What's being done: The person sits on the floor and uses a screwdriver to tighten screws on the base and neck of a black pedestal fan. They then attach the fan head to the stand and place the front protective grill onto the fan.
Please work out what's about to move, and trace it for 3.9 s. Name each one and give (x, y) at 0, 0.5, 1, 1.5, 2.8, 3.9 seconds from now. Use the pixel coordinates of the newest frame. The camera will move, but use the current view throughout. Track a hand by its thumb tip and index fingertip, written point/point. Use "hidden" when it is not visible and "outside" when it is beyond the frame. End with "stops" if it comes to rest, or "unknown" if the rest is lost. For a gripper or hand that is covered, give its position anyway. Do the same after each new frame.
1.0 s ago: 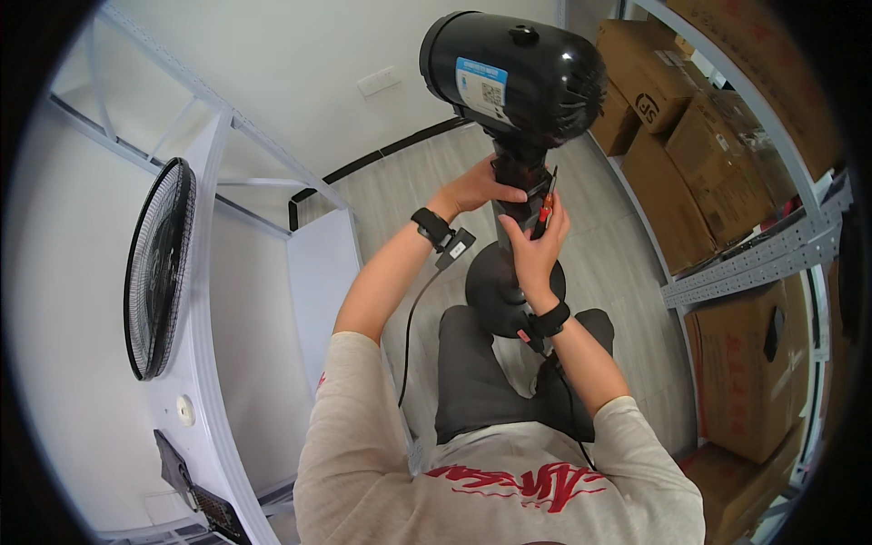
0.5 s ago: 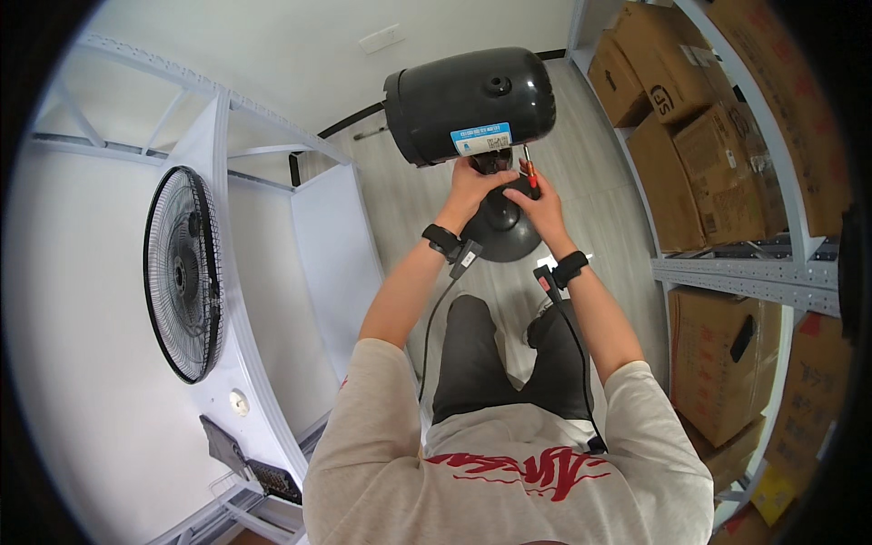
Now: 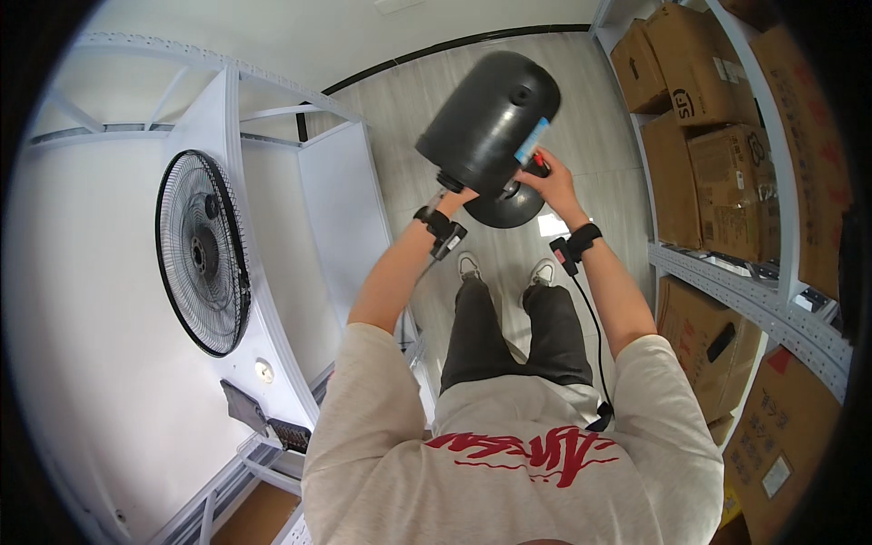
black pedestal fan body: (496, 157) (502, 156) (508, 120) (505, 136) (487, 147) (487, 147)
red and black screwdriver: (540, 161) (545, 169) (565, 125) (543, 188) (255, 401) (255, 395)
left hand: (510, 165)/(504, 150) (498, 155)/(495, 139) (516, 128)/(506, 112) (486, 150)/(465, 135) (255, 358)/(261, 364) (219, 327)/(216, 332)
right hand: (515, 173)/(528, 147) (516, 177)/(539, 151) (546, 138)/(555, 129) (535, 185)/(534, 184) (210, 271)/(209, 264) (242, 167)/(245, 141)

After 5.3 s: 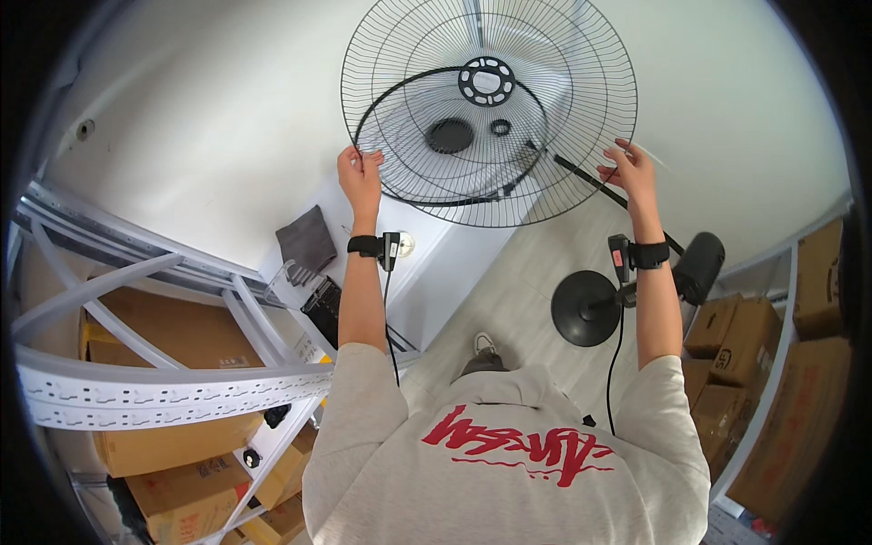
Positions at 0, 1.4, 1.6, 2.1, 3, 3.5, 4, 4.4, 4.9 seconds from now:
black wire rear fan grille: (486, 84) (661, 291) (662, 284) (671, 270) (670, 272) (670, 276) (670, 275) (684, 277) (686, 283)
left hand: (366, 153)/(361, 147) (589, 240)/(595, 230) (592, 218)/(594, 215) (603, 208)/(604, 207) (599, 212)/(601, 213) (600, 216)/(599, 214) (598, 221)/(596, 211) (589, 228)/(601, 194) (511, 129)/(512, 121)
right hand: (613, 149)/(618, 141) (689, 374)/(697, 365) (698, 357)/(700, 349) (715, 343)/(711, 336) (716, 342)/(708, 339) (705, 344)/(700, 342) (682, 312)/(677, 312) (690, 279)/(683, 304) (697, 282)/(689, 308)

